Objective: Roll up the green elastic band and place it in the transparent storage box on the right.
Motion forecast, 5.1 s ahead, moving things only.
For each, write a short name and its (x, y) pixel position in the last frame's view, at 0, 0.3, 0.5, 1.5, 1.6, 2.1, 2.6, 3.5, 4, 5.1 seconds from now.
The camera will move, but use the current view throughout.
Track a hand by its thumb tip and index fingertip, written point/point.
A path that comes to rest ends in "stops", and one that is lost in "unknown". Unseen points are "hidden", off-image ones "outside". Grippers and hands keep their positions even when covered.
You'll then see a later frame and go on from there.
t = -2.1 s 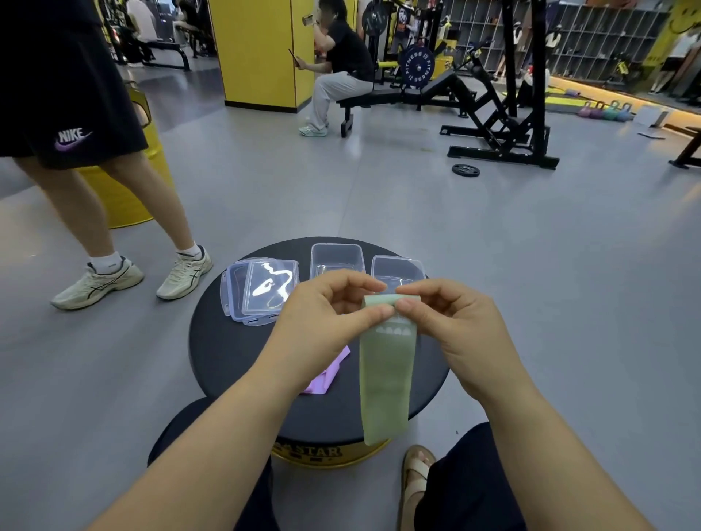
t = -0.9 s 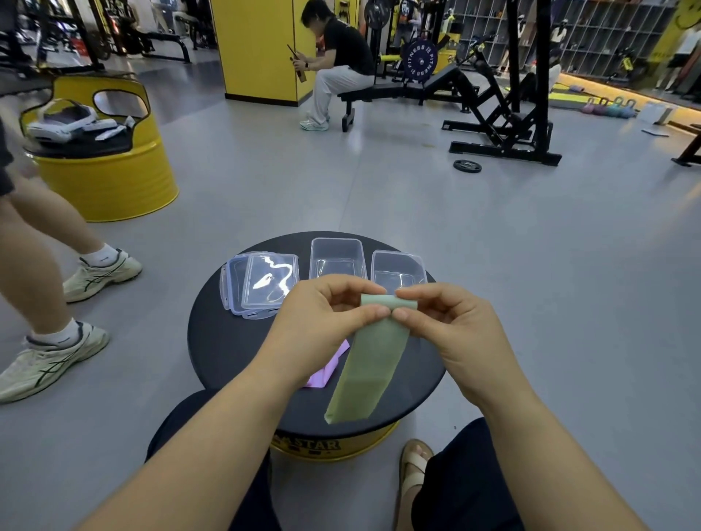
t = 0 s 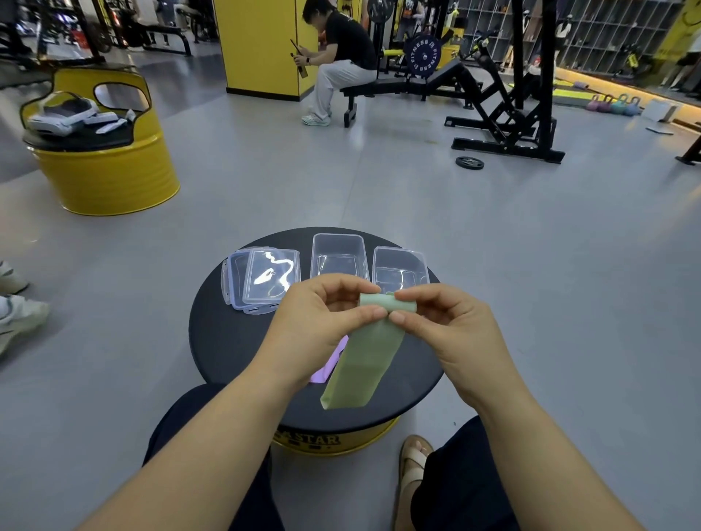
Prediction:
green elastic band: (371, 345) (372, 351) (371, 354) (359, 395) (357, 393) (370, 386) (364, 378) (378, 365) (375, 367) (377, 379)
left hand: (384, 311)/(381, 291) (387, 315)/(380, 291) (382, 317)/(387, 311) (389, 358)/(398, 369) (389, 358)/(396, 371) (394, 362)/(391, 375) (387, 341)/(393, 346) (380, 338)/(386, 322) (378, 349)/(382, 318) (374, 354)/(377, 326)
right hand: (387, 316)/(395, 297) (395, 313)/(393, 297) (386, 331)/(388, 307) (390, 399)/(355, 330) (390, 403)/(356, 332) (392, 403)/(360, 338) (388, 383)/(372, 304) (394, 334)/(387, 322) (392, 336)/(382, 322) (393, 342)/(381, 333)

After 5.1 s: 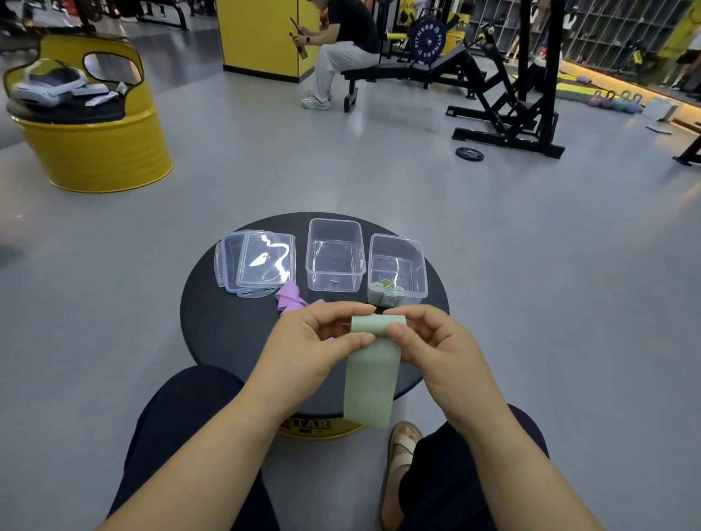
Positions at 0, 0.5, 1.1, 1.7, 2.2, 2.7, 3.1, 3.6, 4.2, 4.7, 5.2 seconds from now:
green elastic band: (373, 363) (367, 359) (365, 360) (359, 375) (356, 386) (353, 371) (366, 350) (371, 356) (373, 361) (366, 351) (368, 352)
left hand: (371, 338)/(376, 310) (374, 335)/(371, 310) (376, 337)/(368, 312) (380, 353)/(385, 341) (385, 360)/(393, 358) (377, 340)/(380, 340) (367, 333)/(374, 305) (371, 329)/(374, 312) (372, 347)/(373, 315) (364, 340)/(364, 317) (368, 346)/(365, 313)
right hand: (391, 326)/(380, 317) (380, 341)/(381, 318) (381, 338)/(382, 317) (377, 391)/(343, 309) (382, 398)/(351, 338) (374, 378)/(361, 300) (392, 326)/(376, 318) (380, 337)/(380, 316) (387, 334)/(374, 319) (379, 346)/(378, 321) (385, 338)/(379, 321)

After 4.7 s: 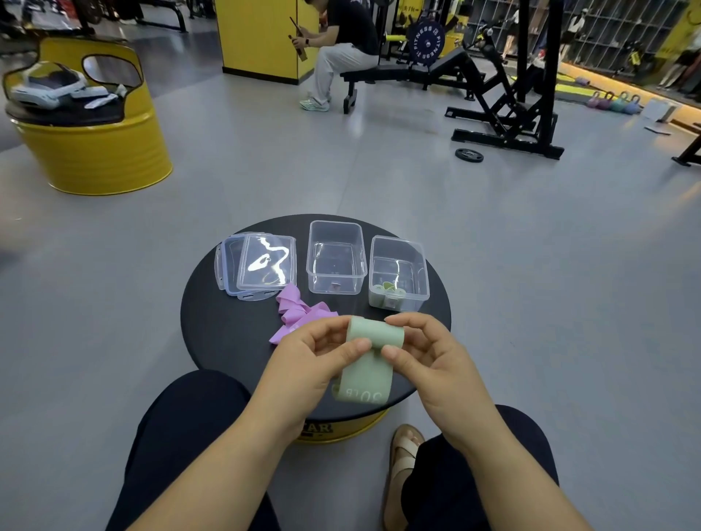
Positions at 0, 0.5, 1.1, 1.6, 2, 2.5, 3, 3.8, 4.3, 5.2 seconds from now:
green elastic band: (369, 357) (372, 358) (354, 367) (358, 387) (367, 368) (366, 376) (353, 344) (369, 345) stops
left hand: (368, 345)/(367, 322) (371, 351)/(368, 317) (360, 348)/(373, 346) (370, 370)/(384, 370) (366, 372)/(378, 365) (391, 368)/(385, 362) (353, 331)/(369, 335) (363, 333)/(373, 326) (365, 345)/(369, 329) (364, 361)/(365, 332)
right hand: (382, 351)/(381, 326) (389, 344)/(382, 326) (362, 402)/(354, 320) (367, 423)/(347, 345) (378, 400)/(368, 329) (372, 407)/(362, 342) (372, 334)/(370, 329) (373, 351)/(372, 330) (385, 340)/(365, 349) (367, 358)/(366, 331)

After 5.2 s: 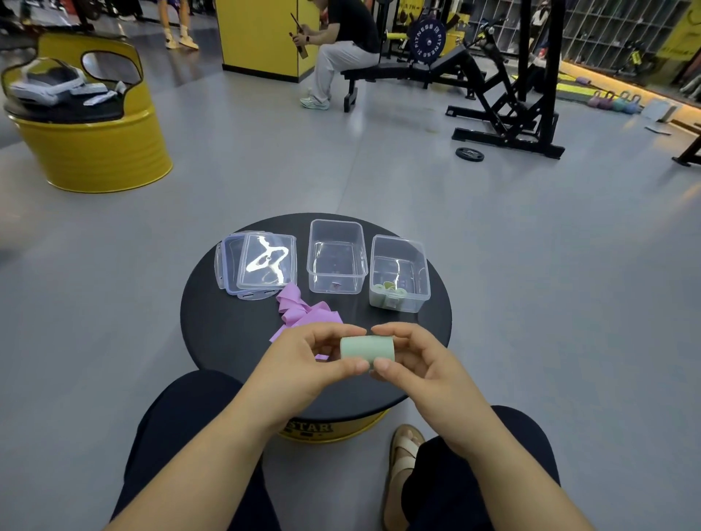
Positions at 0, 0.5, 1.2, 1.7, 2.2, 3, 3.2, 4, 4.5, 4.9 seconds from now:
green elastic band: (367, 349) (373, 361) (405, 275) (433, 269) (419, 285) (411, 292) (409, 295) (411, 301) stops
left hand: (367, 363)/(368, 333) (377, 375)/(390, 348) (407, 292)/(413, 271) (414, 286)/(410, 292) (407, 289)/(405, 294) (398, 299)/(405, 293) (396, 301)/(400, 297) stops
right hand: (370, 360)/(369, 332) (378, 373)/(380, 337) (407, 278)/(408, 266) (434, 269)/(437, 261) (420, 285)/(416, 276) (416, 289)/(407, 288) (414, 291)/(409, 292) (418, 296)/(413, 295) stops

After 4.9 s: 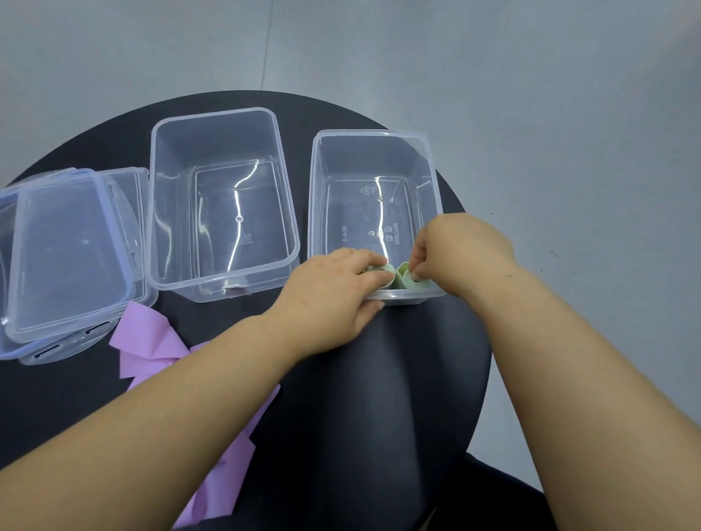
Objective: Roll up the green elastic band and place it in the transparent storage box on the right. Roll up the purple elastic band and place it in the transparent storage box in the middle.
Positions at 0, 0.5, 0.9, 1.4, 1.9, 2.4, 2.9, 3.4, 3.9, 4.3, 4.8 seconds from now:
purple elastic band: (223, 465) (223, 465) (223, 465) (223, 465) (183, 416) (145, 420) (112, 497) (92, 486) (77, 458) (198, 374) (137, 465)
bunch of purple elastic bands: (217, 476) (217, 476) (217, 476) (217, 476) (190, 435) (152, 442) (128, 512) (201, 449) (210, 442) (238, 380) (249, 435)
left hand: (378, 302)/(382, 281) (372, 308)/(381, 281) (383, 304)/(382, 285) (369, 290)/(370, 283) (201, 414)/(148, 344) (102, 391)/(105, 402) (35, 419)/(19, 464) (49, 395)/(59, 416) (5, 385)/outside (88, 459)/(52, 483) (178, 459)/(156, 333)
right hand: (425, 266)/(418, 259) (433, 263)/(419, 258) (432, 263)/(417, 261) (378, 262)/(378, 266) (200, 414)/(247, 324) (280, 349)/(229, 345) (344, 350)/(314, 331) (255, 384)/(263, 351) (135, 466)/(165, 437) (273, 315)/(264, 317) (186, 326)/(142, 368)

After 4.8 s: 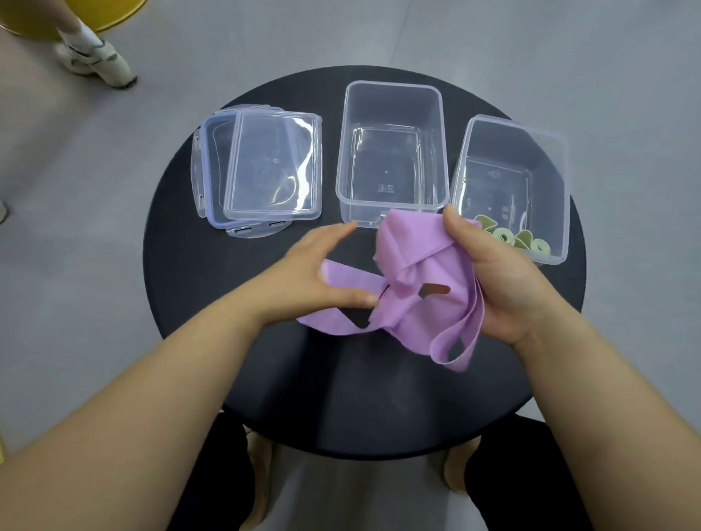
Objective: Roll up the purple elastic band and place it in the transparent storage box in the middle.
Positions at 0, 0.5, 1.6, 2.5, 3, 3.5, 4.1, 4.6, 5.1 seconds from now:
purple elastic band: (425, 263) (388, 242) (478, 504) hidden hidden hidden hidden hidden hidden
bunch of purple elastic bands: (411, 307) (381, 315) stops
left hand: (381, 298)/(367, 224) (353, 230)/(352, 235) (287, 319)/(304, 357) unknown
right hand: (440, 207)/(399, 228) (433, 257)/(436, 257) outside/(647, 376) outside outside outside unknown

